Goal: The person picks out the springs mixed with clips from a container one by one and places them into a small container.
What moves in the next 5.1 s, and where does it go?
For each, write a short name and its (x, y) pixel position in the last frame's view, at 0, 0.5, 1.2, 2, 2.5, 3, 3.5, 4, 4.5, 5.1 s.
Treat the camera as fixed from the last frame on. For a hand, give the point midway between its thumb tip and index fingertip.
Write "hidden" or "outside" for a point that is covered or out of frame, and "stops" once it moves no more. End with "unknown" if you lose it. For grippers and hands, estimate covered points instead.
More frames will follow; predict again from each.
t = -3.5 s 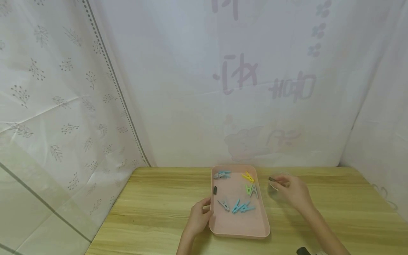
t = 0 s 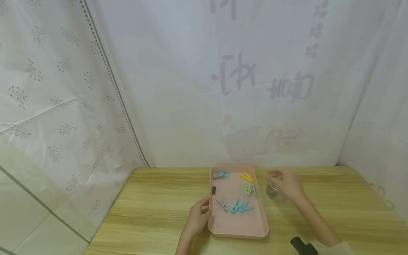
right hand: (276, 176) (266, 175) (252, 177) (240, 179) (235, 182) (230, 185) (227, 187) (224, 189) (222, 191) (222, 192)

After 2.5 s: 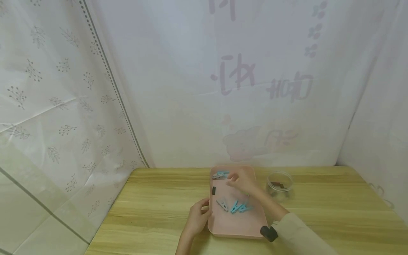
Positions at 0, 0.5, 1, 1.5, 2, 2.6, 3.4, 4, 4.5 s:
small dark spring: (214, 191) (214, 191) (214, 191) (214, 191) (214, 190) (214, 190) (215, 188) (217, 185) (217, 183)
right hand: (235, 182) (230, 185) (226, 187) (224, 189) (222, 191) (222, 193) (223, 191) (225, 188) (224, 186)

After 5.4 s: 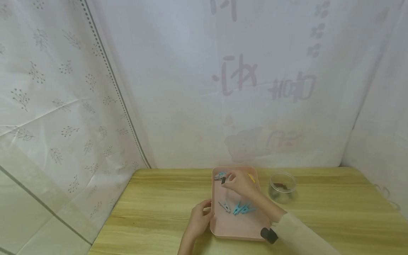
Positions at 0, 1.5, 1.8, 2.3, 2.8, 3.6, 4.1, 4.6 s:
small dark spring: (223, 181) (235, 177) (238, 177) (245, 176) (250, 176) (259, 176) (266, 176) (273, 177)
right hand: (231, 183) (243, 179) (246, 178) (252, 177) (257, 178) (267, 179) (274, 178) (281, 180)

